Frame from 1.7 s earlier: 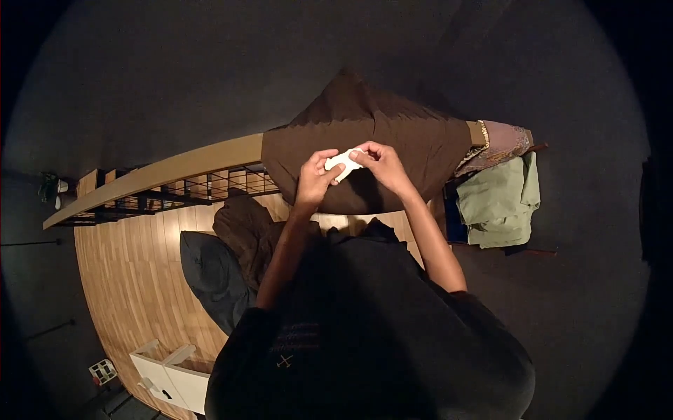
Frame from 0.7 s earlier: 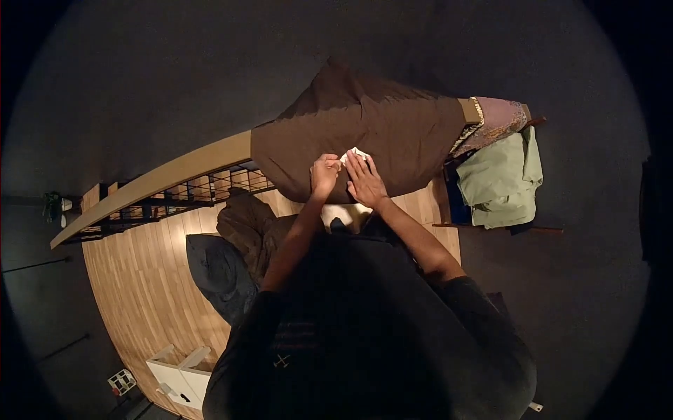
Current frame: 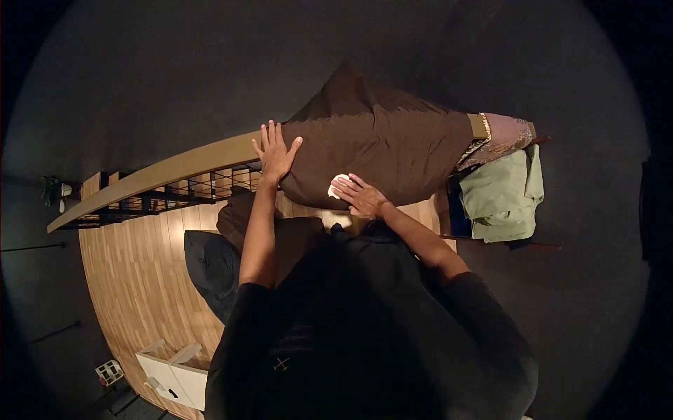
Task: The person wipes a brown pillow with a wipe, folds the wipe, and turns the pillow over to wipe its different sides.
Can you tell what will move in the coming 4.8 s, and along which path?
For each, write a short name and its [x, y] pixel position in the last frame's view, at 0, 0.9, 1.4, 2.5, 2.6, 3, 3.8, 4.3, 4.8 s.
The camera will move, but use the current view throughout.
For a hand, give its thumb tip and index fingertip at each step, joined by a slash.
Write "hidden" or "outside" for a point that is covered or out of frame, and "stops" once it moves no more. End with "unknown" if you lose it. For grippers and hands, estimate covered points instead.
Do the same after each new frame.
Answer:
white wipe: [339, 185] [334, 167] [325, 156] [365, 156] [373, 151] [376, 150] [411, 149] [433, 145] [445, 155]
right hand: [350, 209]/[334, 188] [345, 199]/[327, 179] [338, 189]/[322, 168] [361, 180]/[361, 155] [361, 185]/[363, 160] [366, 174]/[371, 149] [395, 173]/[404, 149] [415, 168]/[426, 146] [427, 175]/[440, 153]

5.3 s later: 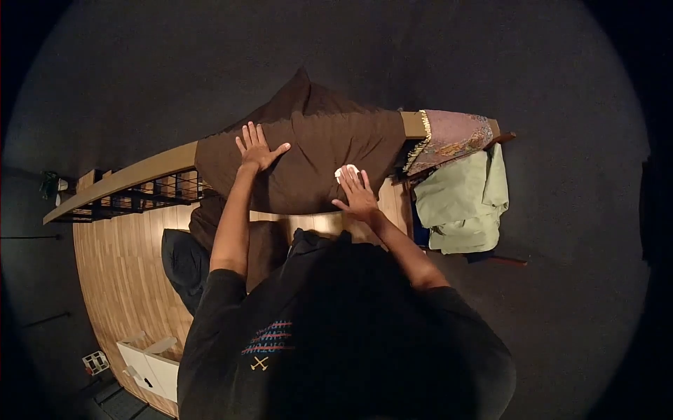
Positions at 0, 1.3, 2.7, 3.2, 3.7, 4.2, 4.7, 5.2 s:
white wipe: [346, 173] [420, 135] [388, 119] [292, 138] [309, 122] [274, 131] [276, 144] [312, 129]
brown pillow: [305, 147] [320, 150] [316, 144] stops
right hand: [339, 191]/[349, 166] [421, 135]/[421, 134] [385, 130]/[391, 116] [282, 161]/[287, 138] [297, 141]/[308, 120] [271, 146]/[275, 133] [270, 170]/[274, 144] [297, 152]/[308, 129]

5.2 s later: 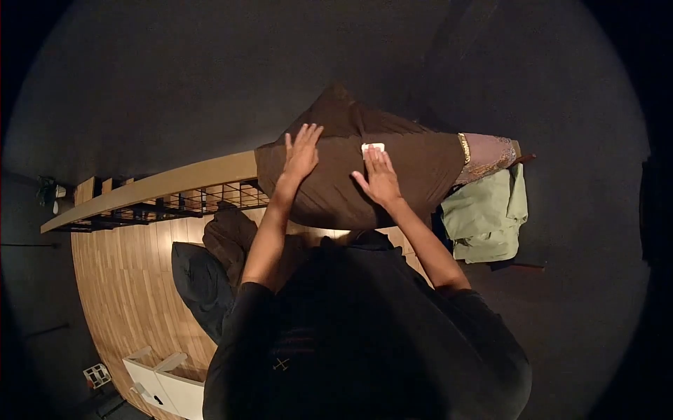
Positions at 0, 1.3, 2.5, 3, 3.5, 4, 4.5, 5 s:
white wipe: [372, 150] [424, 146] [438, 166] [366, 149] [343, 145] [335, 147] [345, 150] [351, 169]
left hand: [324, 146]/[319, 128] [342, 150]/[330, 135] [431, 169]/[428, 165] [357, 145]/[351, 136] [363, 161]/[346, 141] [344, 163]/[334, 142] [336, 158]/[330, 144] [339, 171]/[329, 149]
right hand: [356, 172]/[368, 149] [417, 164]/[423, 145] [446, 164]/[438, 158] [429, 141]/[436, 130] [425, 146]/[435, 131] unknown

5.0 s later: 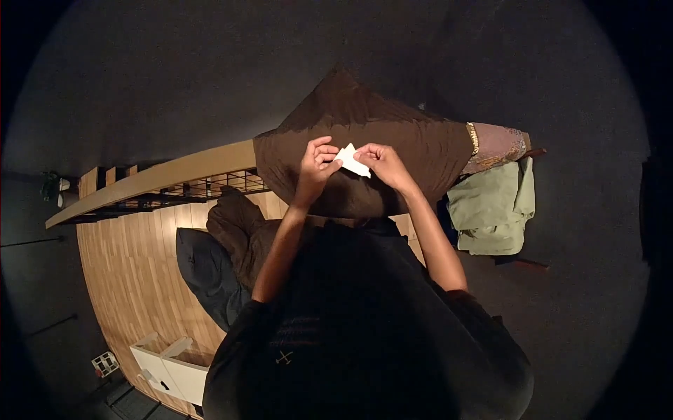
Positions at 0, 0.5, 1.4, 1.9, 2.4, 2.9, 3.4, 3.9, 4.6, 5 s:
white wipe: [352, 161] [380, 128] [418, 133] [372, 137] [372, 126] [384, 132] [336, 143] [322, 182] [343, 186] [331, 187]
left hand: [339, 162]/[329, 139] [314, 137]/[301, 125] [313, 139]/[298, 128] unknown
right hand: [358, 160]/[356, 159] [382, 134]/[393, 123] [407, 152]/[408, 132] [386, 134]/[384, 126] [355, 152]/[364, 132] [376, 157]/[384, 136] [348, 163]/[338, 146] [332, 202]/[325, 175] [357, 206]/[355, 177] [341, 217]/[332, 189]

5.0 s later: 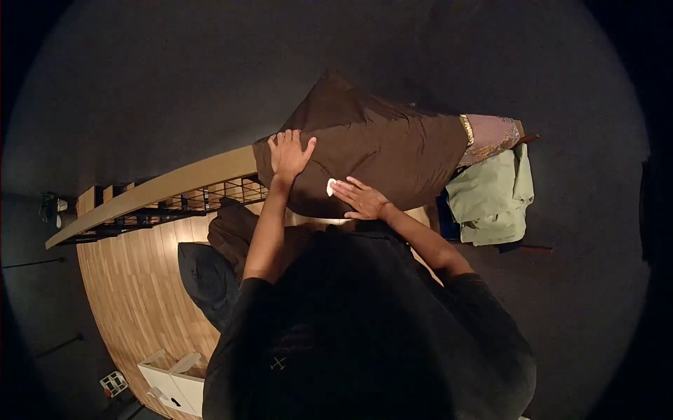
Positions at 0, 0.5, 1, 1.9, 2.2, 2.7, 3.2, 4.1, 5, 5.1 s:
white wipe: [332, 187] [348, 161] [370, 170] [400, 175] [408, 169] [417, 170] [425, 171] [396, 178] [387, 165] [390, 195]
left hand: [312, 139]/[295, 133] [312, 139]/[295, 133] [312, 139]/[294, 132] [373, 151]/[348, 123] [371, 148]/[345, 120] unknown
right hand: [345, 216]/[334, 190] [350, 192]/[349, 164] [373, 200]/[372, 173] [403, 201]/[400, 175] [404, 203]/[402, 176] unknown

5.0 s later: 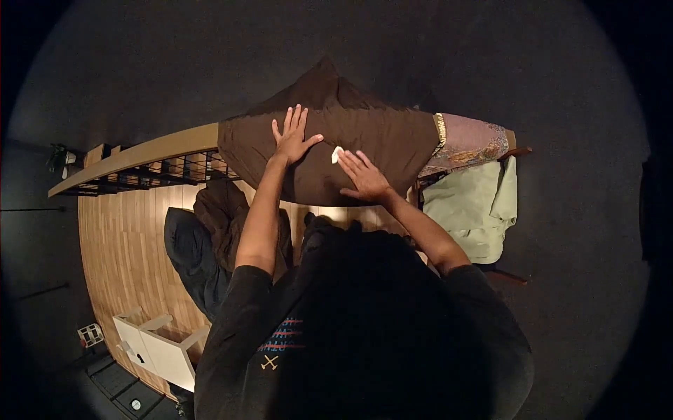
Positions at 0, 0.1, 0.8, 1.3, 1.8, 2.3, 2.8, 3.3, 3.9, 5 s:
white wipe: [338, 154] [339, 185] [374, 173] [427, 120] [426, 117] [355, 138] [319, 133] [286, 123] [292, 120] [288, 239]
right hand: [343, 190]/[339, 158] [358, 192]/[350, 165] [383, 192]/[388, 164] [405, 136]/[422, 121] [429, 128]/[429, 120] [366, 139]/[371, 122] [323, 137]/[326, 129] [291, 128]/[293, 121] [288, 132]/[292, 118] [293, 235]/[288, 235]

